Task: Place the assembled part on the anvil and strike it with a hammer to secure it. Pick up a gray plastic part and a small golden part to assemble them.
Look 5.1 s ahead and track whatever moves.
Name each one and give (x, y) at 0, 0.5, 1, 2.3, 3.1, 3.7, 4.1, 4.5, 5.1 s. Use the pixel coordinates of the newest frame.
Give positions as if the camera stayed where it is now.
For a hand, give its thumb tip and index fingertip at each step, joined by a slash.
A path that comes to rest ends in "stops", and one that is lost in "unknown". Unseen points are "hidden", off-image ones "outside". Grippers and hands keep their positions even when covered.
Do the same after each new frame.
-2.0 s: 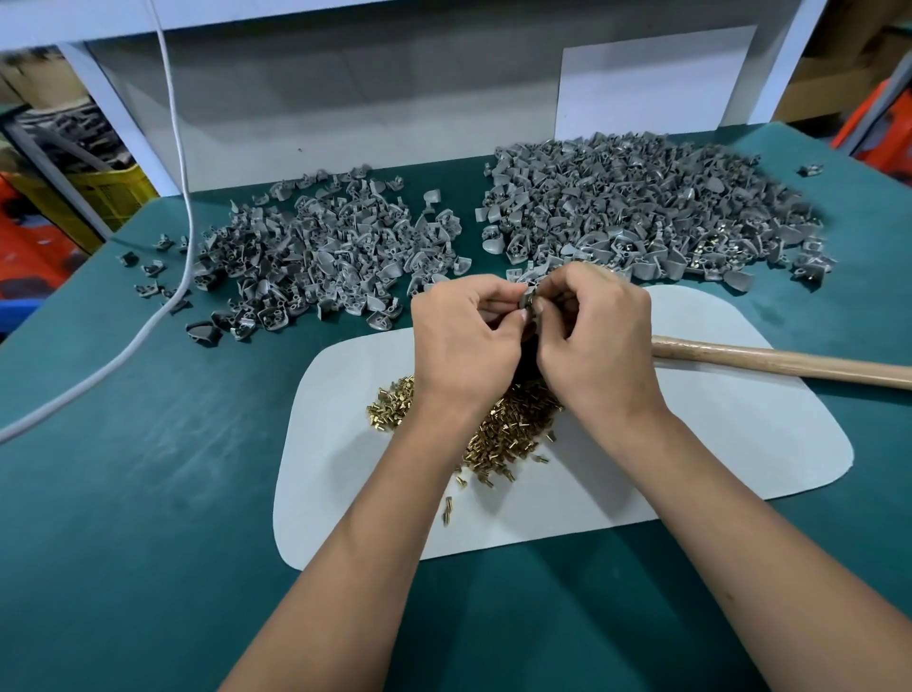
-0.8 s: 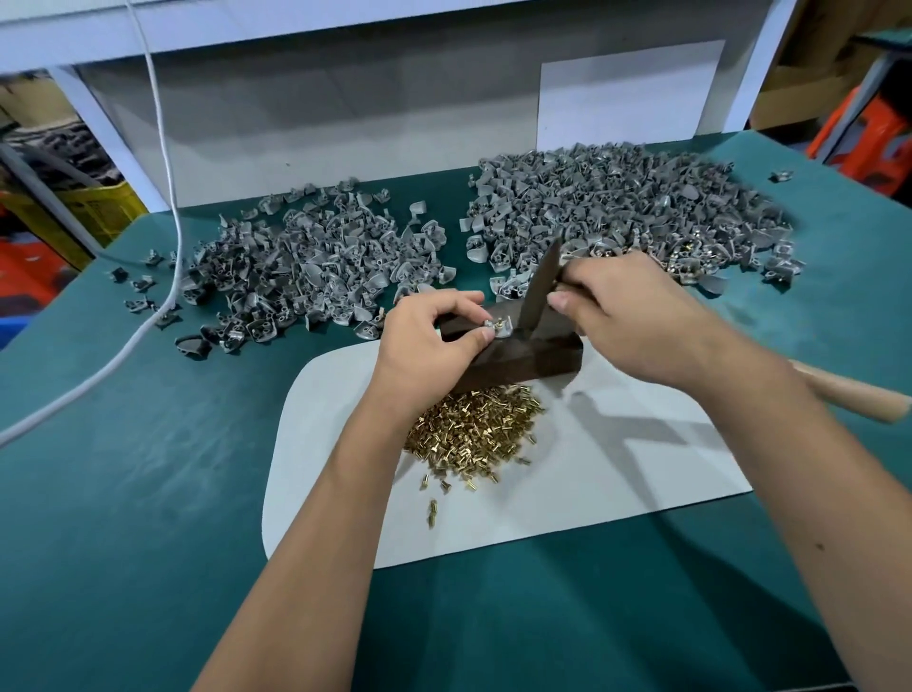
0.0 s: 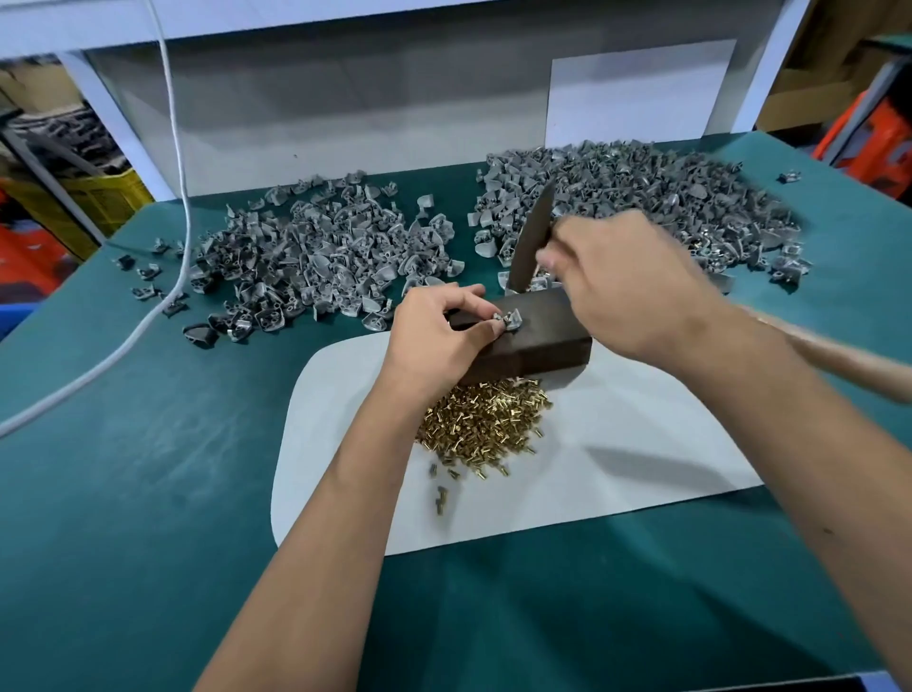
hammer with wooden handle: (712, 302) (711, 331) (708, 339) (687, 359) stops
small gray plastic part: hidden hidden hidden hidden hidden (324, 300) (352, 308) (432, 282) (505, 289)
left hand: (498, 330)/(500, 321) (497, 331)/(499, 321) (494, 330)/(497, 318) (495, 319)/(503, 317) (366, 328)/(378, 314) (328, 301)/(305, 305) (351, 297)/(339, 291) (433, 291)/(426, 278) (495, 301)/(501, 279)
right hand: (542, 243)/(558, 262) (529, 275)/(542, 291) (528, 264)/(545, 275) (529, 324)/(528, 298) (489, 256)/(497, 238) (370, 419)/(361, 420) (377, 394)/(382, 390) (477, 319)/(461, 310) (519, 284)/(513, 271)

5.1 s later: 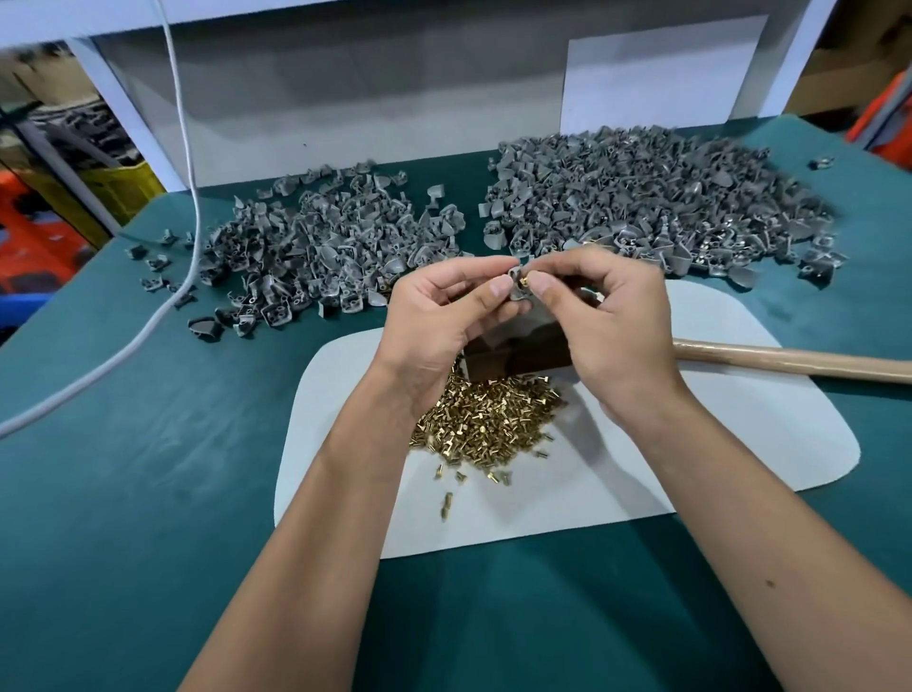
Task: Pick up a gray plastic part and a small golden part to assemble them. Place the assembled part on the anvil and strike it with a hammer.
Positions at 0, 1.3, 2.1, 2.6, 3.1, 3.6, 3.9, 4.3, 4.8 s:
hammer with wooden handle: (762, 358) (762, 358) (762, 358) (762, 358) (762, 358) (791, 359) (759, 338) (727, 343) (742, 311)
small gray plastic part: (516, 282) (515, 285) (532, 284) (536, 290) (519, 285) (520, 314) stops
left hand: (505, 296)/(512, 272) (510, 305)/(511, 274) (524, 306)/(519, 288) (529, 309)/(531, 295) (530, 307)/(525, 280) (505, 314)/(512, 304) (504, 317)/(507, 313) stops
right hand: (531, 278)/(524, 264) (537, 285)/(531, 278) (554, 281)/(549, 279) (562, 286)/(554, 284) (557, 278)/(549, 280) (647, 340)/(659, 340) (597, 264)/(615, 295) (544, 265)/(561, 290) (550, 236)/(569, 260)

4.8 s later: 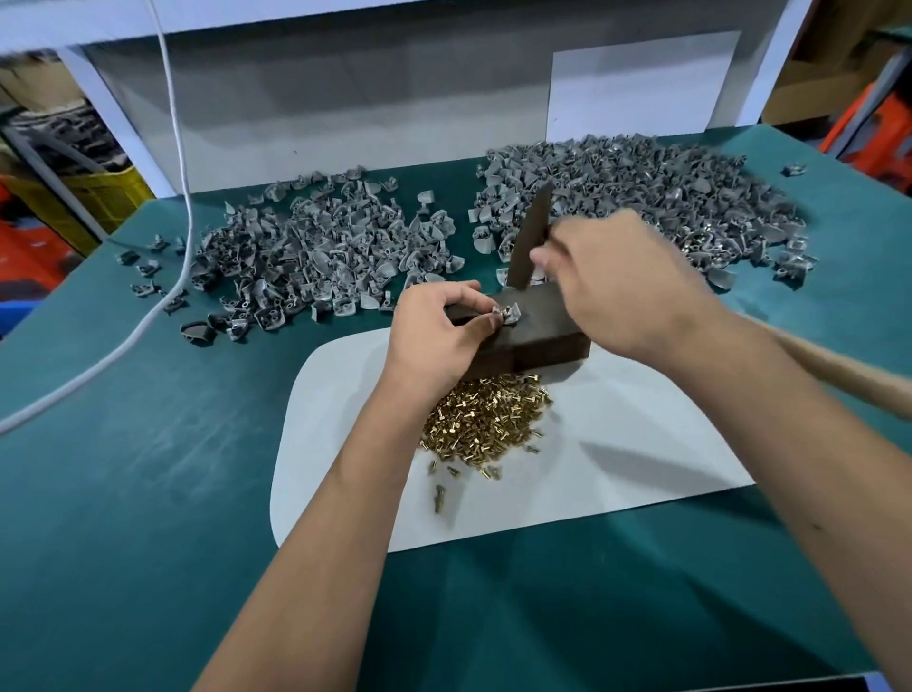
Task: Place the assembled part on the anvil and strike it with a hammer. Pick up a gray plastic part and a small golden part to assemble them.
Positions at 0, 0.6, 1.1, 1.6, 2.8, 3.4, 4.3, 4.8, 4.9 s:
hammer with wooden handle: (712, 307) (730, 300) (715, 335) (780, 340) (705, 352) stops
small gray plastic part: (509, 314) (509, 314) (509, 314) (508, 311) (543, 270) (525, 268) hidden hidden hidden
small gray plastic part: hidden hidden hidden hidden hidden hidden (365, 285) (472, 281) (486, 284)
left hand: (494, 318)/(500, 312) (490, 318)/(491, 309) (493, 319)/(497, 312) (496, 312)/(503, 307) (392, 320)/(410, 293) (368, 319)/(388, 301) (364, 284)/(354, 290) (463, 295)/(465, 277) (478, 296)/(477, 282)
right hand: (537, 240)/(555, 263) (527, 254)/(546, 273) (534, 246)/(540, 266) (606, 311)/(619, 305) (525, 266)/(581, 274) (508, 270)/(519, 263) (383, 372)/(374, 376) (529, 297)/(513, 286) (532, 299)/(510, 283)

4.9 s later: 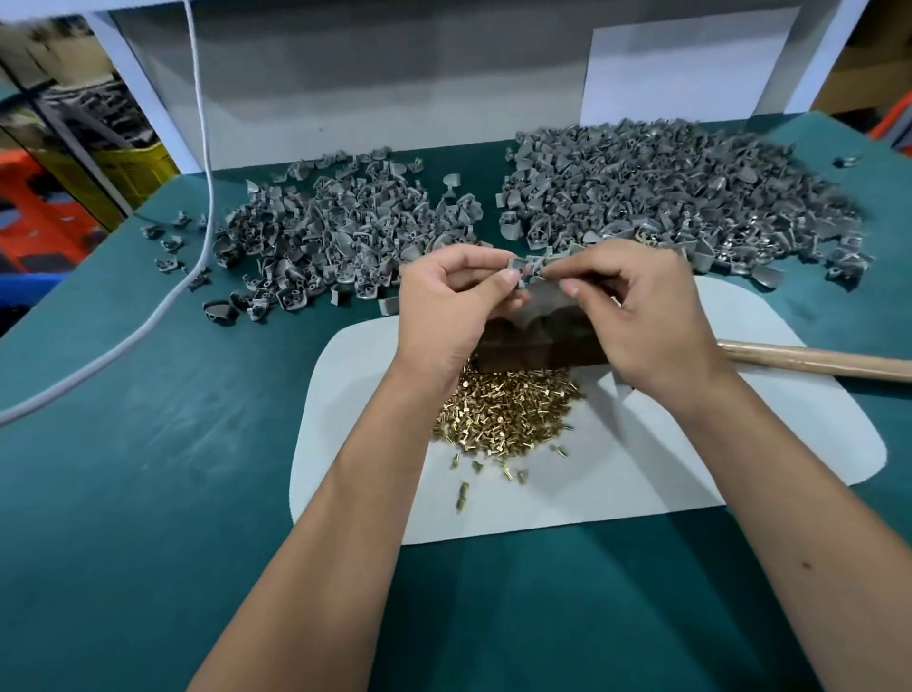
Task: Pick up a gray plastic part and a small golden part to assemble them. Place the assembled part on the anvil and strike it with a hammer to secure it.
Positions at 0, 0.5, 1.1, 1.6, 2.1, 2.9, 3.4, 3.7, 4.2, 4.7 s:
hammer with wooden handle: (770, 357) (770, 357) (770, 357) (770, 357) (770, 357) (770, 357) (770, 357) (814, 357) (800, 308) (794, 313)
small gray plastic part: (519, 271) (548, 280) (556, 292) (544, 276) (552, 269) (547, 287) (546, 305) stops
left hand: (510, 284)/(510, 268) (537, 295)/(541, 279) (540, 306)/(547, 293) (537, 294)/(536, 285) (545, 293)/(542, 253) (546, 314)/(544, 278) (537, 304)/(546, 291) (527, 310)/(534, 293) (534, 312)/(536, 308) (534, 313)/(536, 308)
right hand: (567, 288)/(545, 271) (562, 284)/(586, 258) (566, 298)/(586, 275) (562, 291)/(569, 271) (570, 274)/(566, 266) (564, 292)/(555, 288) (622, 301)/(611, 293) (655, 356)/(661, 348) (604, 246)/(616, 285) (592, 228)/(600, 253)

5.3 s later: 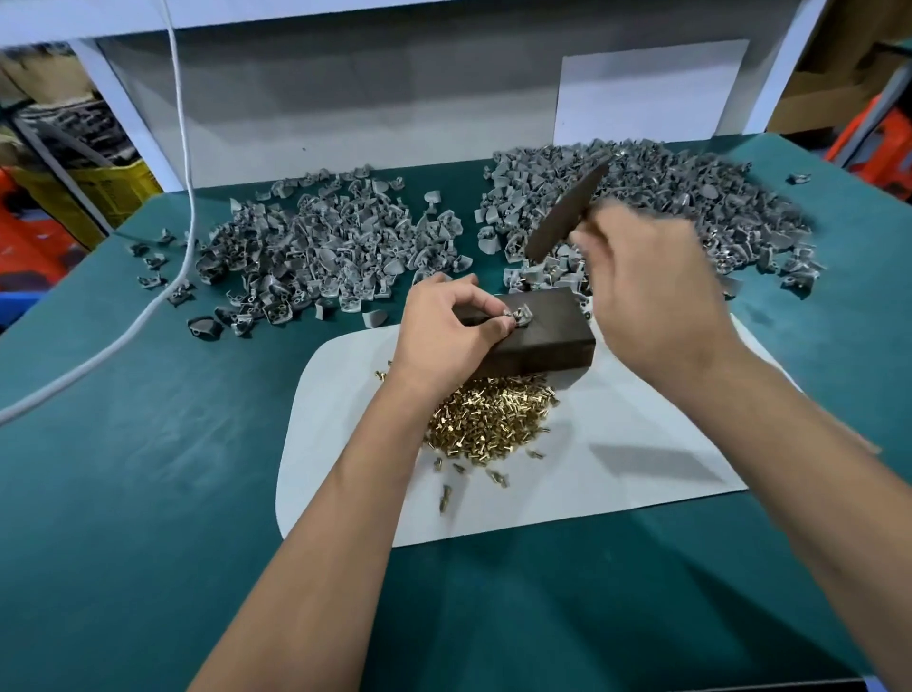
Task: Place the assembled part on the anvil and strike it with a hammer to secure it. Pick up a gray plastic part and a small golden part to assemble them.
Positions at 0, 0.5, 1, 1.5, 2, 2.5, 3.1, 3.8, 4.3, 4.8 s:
hammer with wooden handle: (705, 321) (739, 310) (712, 359) (791, 352) (758, 375) stops
small gray plastic part: (522, 315) (519, 316) (515, 319) (518, 319) (523, 312) (523, 280) hidden hidden hidden hidden
small gray plastic part: hidden hidden hidden hidden hidden hidden hidden (372, 289) (448, 269) (518, 287)
left hand: (507, 320)/(505, 313) (507, 320)/(507, 314) (504, 324)/(506, 317) (505, 319)/(511, 318) (507, 317)/(512, 315) (372, 312)/(380, 301) (347, 304)/(362, 286) (371, 283)/(374, 276) (445, 287)/(442, 257) (520, 313)/(513, 276)
right hand: (568, 236)/(574, 260) (562, 236)/(571, 261) (545, 269)/(561, 291) (634, 338)/(642, 333) (511, 331)/(509, 304) (512, 275)/(568, 285) (430, 509)/(413, 485) (423, 422)/(419, 435) (453, 348)/(445, 352) (549, 285)/(538, 275)

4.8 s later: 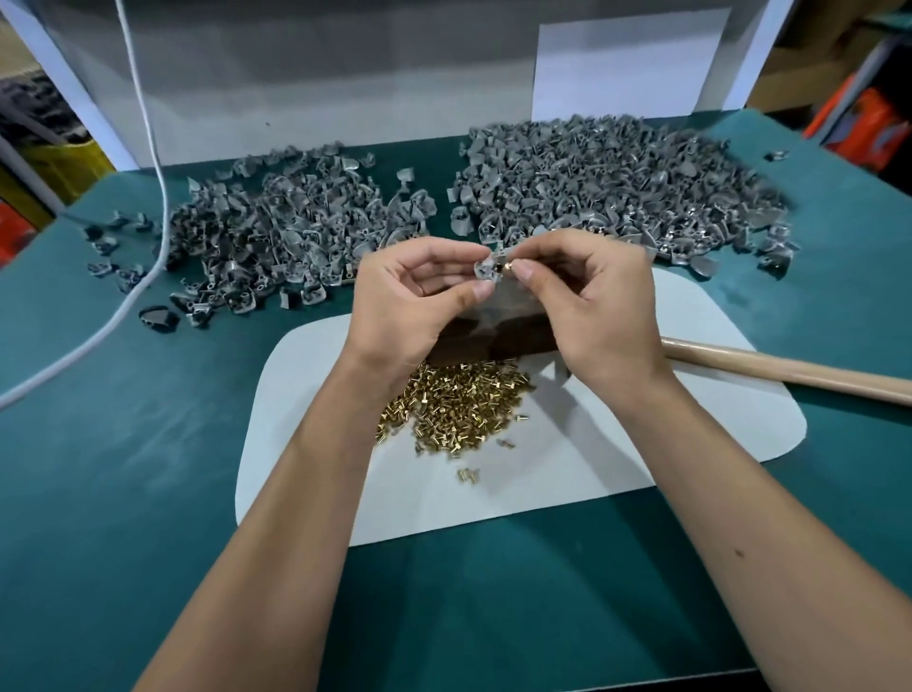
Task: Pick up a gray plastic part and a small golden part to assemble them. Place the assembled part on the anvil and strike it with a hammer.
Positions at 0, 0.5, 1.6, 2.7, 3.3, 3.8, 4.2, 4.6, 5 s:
hammer with wooden handle: (741, 361) (741, 361) (741, 361) (741, 361) (741, 361) (741, 361) (741, 361) (754, 337) (699, 314)
small gray plastic part: (487, 268) (490, 273) (490, 290) (500, 273) (504, 277) (509, 279) (471, 278) (478, 298) (479, 302)
left hand: (491, 296)/(482, 257) (499, 300)/(487, 265) (494, 316)/(488, 278) (502, 298)/(496, 251) (496, 300)/(505, 273) (497, 300)/(513, 277) (490, 286)/(473, 233) (482, 301)/(473, 287) (472, 308)/(475, 297)
right hand: (520, 266)/(508, 255) (509, 272)/(503, 259) (511, 293)/(504, 290) (519, 273)/(517, 273) (523, 275)/(518, 276) (528, 282)/(516, 279) (593, 318)/(596, 306) (615, 305)/(618, 319) (530, 260)/(553, 290)

